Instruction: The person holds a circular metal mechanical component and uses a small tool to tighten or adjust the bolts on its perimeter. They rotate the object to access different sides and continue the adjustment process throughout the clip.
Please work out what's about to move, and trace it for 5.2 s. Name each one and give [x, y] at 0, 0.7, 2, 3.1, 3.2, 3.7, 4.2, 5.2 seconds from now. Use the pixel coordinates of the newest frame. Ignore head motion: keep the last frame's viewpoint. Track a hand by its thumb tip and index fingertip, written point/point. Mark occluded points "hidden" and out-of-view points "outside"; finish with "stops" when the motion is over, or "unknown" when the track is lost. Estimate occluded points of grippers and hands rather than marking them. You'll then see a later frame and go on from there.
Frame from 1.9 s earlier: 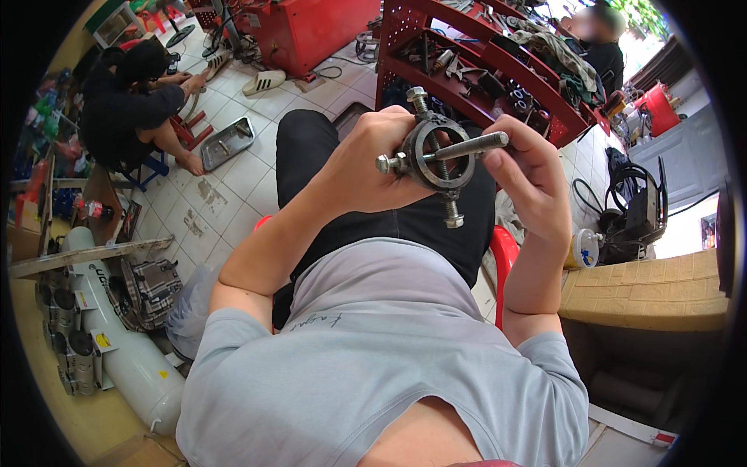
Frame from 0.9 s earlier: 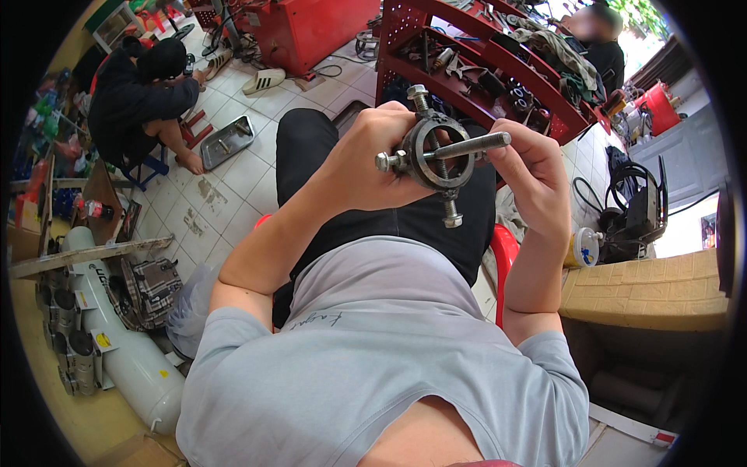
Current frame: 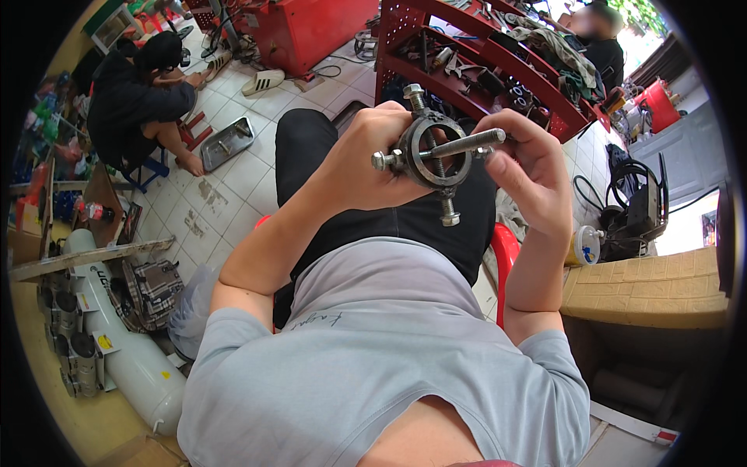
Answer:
silver hex bolt: [481, 152] [482, 150] [481, 142] [479, 141] [481, 140] stops
right hand: [482, 148]/[478, 140] [485, 146]/[479, 133] [485, 143]/[479, 131] [482, 142]/[473, 133] [487, 144]/[475, 135] [481, 142]/[478, 128] [480, 137]/[476, 129] [490, 127]/[476, 135]

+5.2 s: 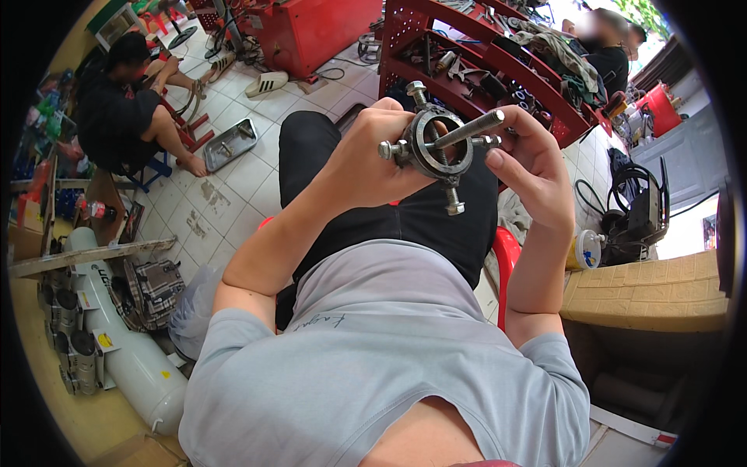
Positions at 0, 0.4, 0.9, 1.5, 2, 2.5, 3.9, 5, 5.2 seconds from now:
circular metal puller with threaded rod: [440, 145] [438, 143] [436, 138] [430, 128] [425, 104] [399, 75] [383, 111] [386, 100] [385, 99]
silver hex bolt: [487, 141] [481, 139] [482, 134] [480, 127] [470, 105] [426, 68] [403, 98] stops
left hand: [440, 175]/[441, 154] [440, 173]/[445, 149] [440, 167]/[443, 146] [418, 147]/[431, 137] [422, 115]/[435, 112] [406, 74]/[409, 81] [382, 97]/[390, 103] [398, 93]/[393, 93] [395, 90]/[390, 90]
right hand: [493, 131]/[479, 139] [501, 121]/[483, 145] [491, 129]/[479, 133] [493, 117]/[473, 128] [474, 106]/[466, 95] [427, 53]/[425, 71] [406, 91]/[399, 95] stops

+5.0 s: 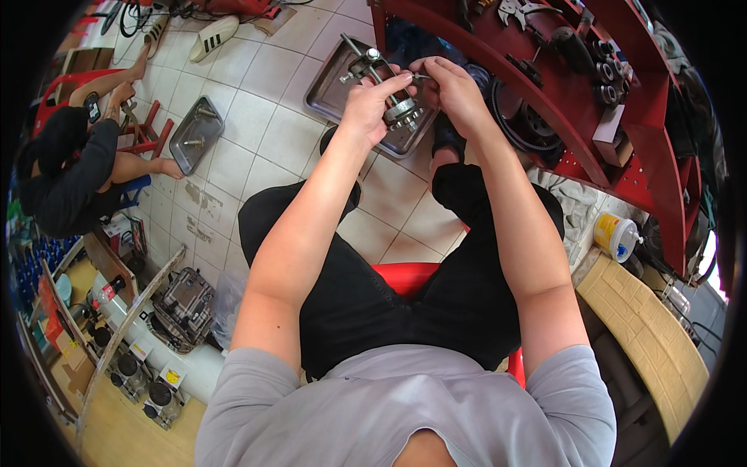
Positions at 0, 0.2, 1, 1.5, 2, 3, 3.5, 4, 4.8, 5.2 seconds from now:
right hand: [425, 62]/[412, 69] [432, 66]/[413, 69] [438, 68]/[413, 63] [436, 72]/[411, 67] [441, 68]/[417, 63] [440, 67]/[417, 69] [415, 67]/[414, 82] [419, 60]/[417, 70] [424, 53]/[427, 81] [418, 64]/[418, 71]

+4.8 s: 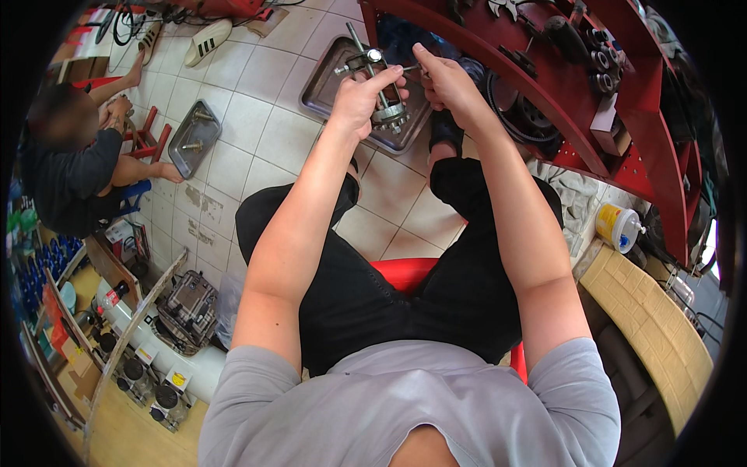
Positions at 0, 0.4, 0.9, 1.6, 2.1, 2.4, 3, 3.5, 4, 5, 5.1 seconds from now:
circular metal puller with threaded rod: [383, 91] [379, 90] [382, 91] [380, 91] [393, 98] [393, 99] [392, 96] [394, 96] [361, 78] [319, 66] [320, 66]
silver hex bolt: [413, 68] [408, 65] [411, 66] [411, 63] hidden hidden hidden hidden [406, 136] hidden hidden
left hand: [398, 68]/[394, 71] [394, 66]/[392, 70] [397, 67]/[394, 70] [391, 62]/[394, 69] [417, 80]/[413, 84] [420, 82]/[415, 92] [397, 61]/[410, 76] [399, 61]/[410, 73] [348, 43]/[361, 53] [306, 37]/[323, 44] [307, 37]/[324, 44]
right hand: [415, 47]/[420, 75] [409, 59]/[410, 65] [411, 56]/[414, 70] [433, 54]/[419, 60] [413, 58]/[407, 86] [409, 64]/[405, 88] [409, 60]/[405, 84] [410, 67]/[388, 77] [413, 102]/[406, 113] [411, 142]/[413, 146] [411, 137]/[411, 142]

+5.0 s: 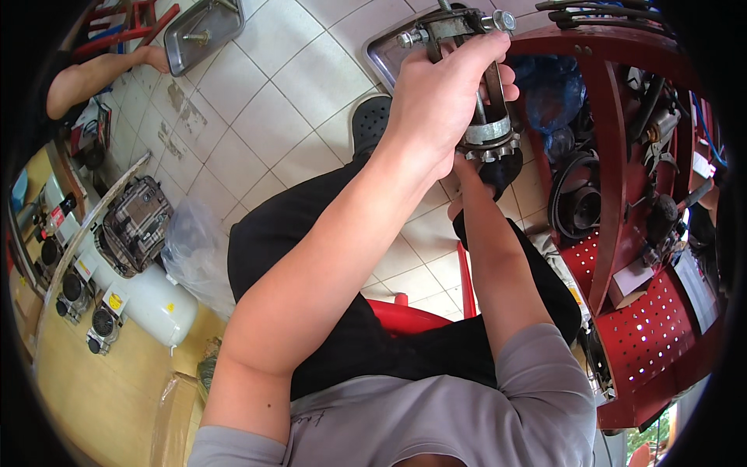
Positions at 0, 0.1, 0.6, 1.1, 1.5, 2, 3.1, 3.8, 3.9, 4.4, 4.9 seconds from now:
circular metal puller with threaded rod: [476, 88] [478, 88] [508, 101] [551, 209] [567, 222] [579, 186] [598, 225] [591, 227] [590, 231] [600, 218] [600, 217]
silver hex bolt: hidden hidden hidden [542, 167] [557, 186] [548, 181] [572, 232] [567, 238] [568, 235] [572, 218] [574, 230]
left hand: [502, 37]/[500, 56] [503, 38]/[502, 57] [531, 64]/[535, 72] [578, 197]/[581, 205] [535, 246]/[580, 169] [561, 184]/[546, 164] [573, 247]/[573, 221] [573, 254]/[561, 223] [571, 250]/[553, 223] [562, 229]/[565, 204] [573, 240]/[571, 214]
right hand: [451, 147]/[449, 150] [454, 143]/[450, 146] [508, 121]/[506, 125] [601, 224]/[581, 176] [553, 250]/[589, 161] [546, 191]/[593, 165] [568, 212]/[624, 223] [559, 216]/[619, 222] [557, 217]/[618, 226] [569, 205]/[627, 212] [568, 208]/[625, 213]

